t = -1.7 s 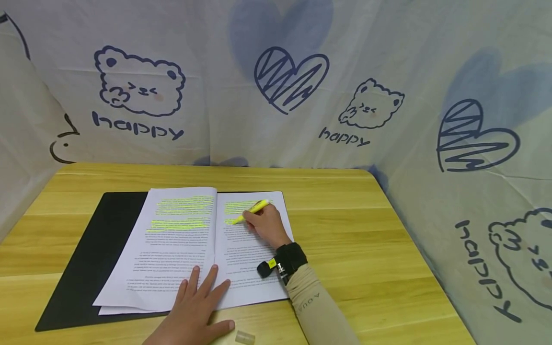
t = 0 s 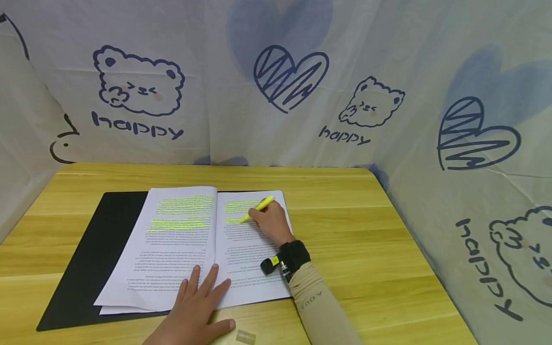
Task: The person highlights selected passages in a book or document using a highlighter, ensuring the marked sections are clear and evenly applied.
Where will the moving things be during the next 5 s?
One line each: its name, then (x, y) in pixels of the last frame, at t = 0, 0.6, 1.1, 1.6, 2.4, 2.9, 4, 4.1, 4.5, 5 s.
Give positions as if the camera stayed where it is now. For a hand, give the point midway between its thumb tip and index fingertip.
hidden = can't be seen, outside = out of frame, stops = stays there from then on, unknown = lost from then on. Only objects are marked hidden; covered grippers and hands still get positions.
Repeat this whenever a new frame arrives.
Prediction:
yellow highlighter: (257, 209) (260, 208) (262, 208) (265, 208) (268, 207) (270, 207) (274, 206) (274, 206) (276, 205) (279, 205)
right hand: (252, 212) (256, 211) (258, 210) (260, 209) (263, 208) (264, 207) (267, 205) (267, 205) (269, 205) (273, 204)

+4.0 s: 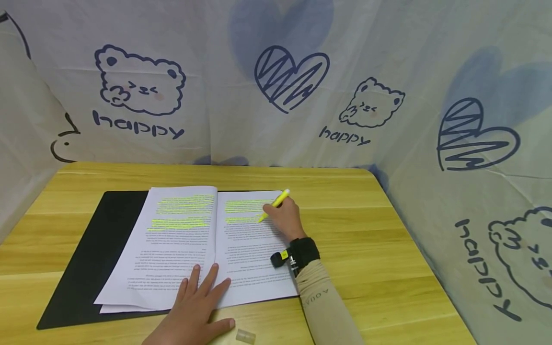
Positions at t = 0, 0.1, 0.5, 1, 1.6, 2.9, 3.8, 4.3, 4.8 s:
yellow highlighter: (274, 206) (274, 206) (276, 205) (280, 205) (283, 204) (288, 204) (291, 203) (294, 203) (277, 205)
right hand: (268, 205) (268, 205) (269, 204) (273, 204) (276, 204) (279, 204) (282, 203) (286, 202) (272, 204)

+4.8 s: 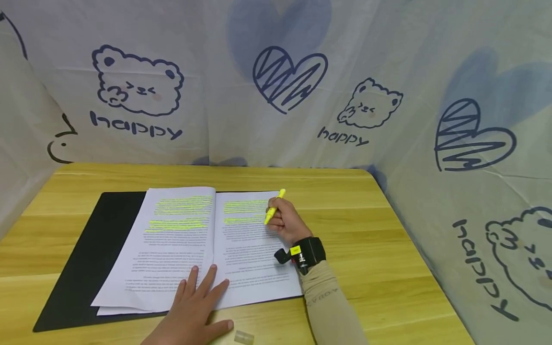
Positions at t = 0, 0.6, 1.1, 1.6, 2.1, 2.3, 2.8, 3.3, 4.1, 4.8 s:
yellow highlighter: (275, 206) (246, 213) (245, 214) (244, 215) (245, 214) (246, 213) (250, 212) (252, 212) (258, 210) (262, 209)
right hand: (270, 204) (241, 214) (240, 215) (239, 216) (240, 215) (241, 214) (243, 213) (246, 211) (253, 212) (257, 210)

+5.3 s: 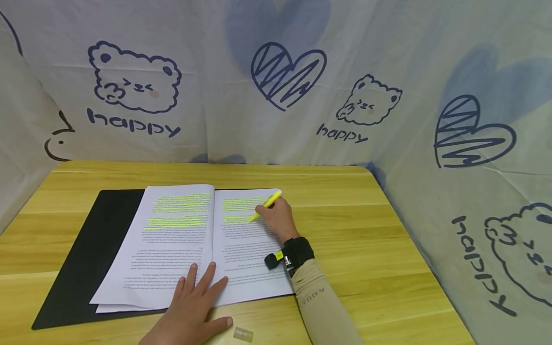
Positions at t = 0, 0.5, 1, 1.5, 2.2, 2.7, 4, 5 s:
yellow highlighter: (266, 206) (269, 205) (273, 204) (276, 203) (281, 203) (284, 202) (292, 203) (255, 215)
right hand: (260, 207) (263, 204) (266, 203) (269, 205) (274, 204) (277, 203) (287, 202) (249, 214)

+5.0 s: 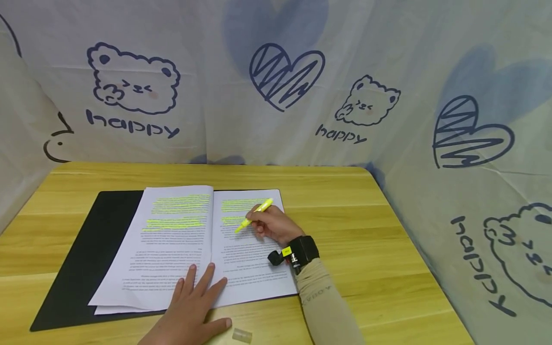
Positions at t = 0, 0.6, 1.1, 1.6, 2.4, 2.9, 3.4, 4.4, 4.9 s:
yellow highlighter: (254, 216) (244, 214) (243, 215) (244, 215) (245, 213) (244, 213) (242, 215) (246, 213) (250, 212)
right hand: (248, 215) (238, 214) (236, 216) (237, 215) (237, 214) (236, 215) (235, 216) (239, 216) (243, 215)

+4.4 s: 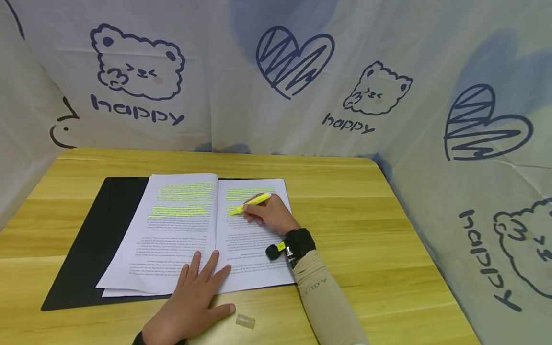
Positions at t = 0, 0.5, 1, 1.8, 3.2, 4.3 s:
yellow highlighter: (251, 203) (255, 202) (258, 202) (263, 201) (272, 197) (277, 197)
right hand: (244, 206) (248, 204) (251, 204) (256, 202) (267, 201) (273, 201)

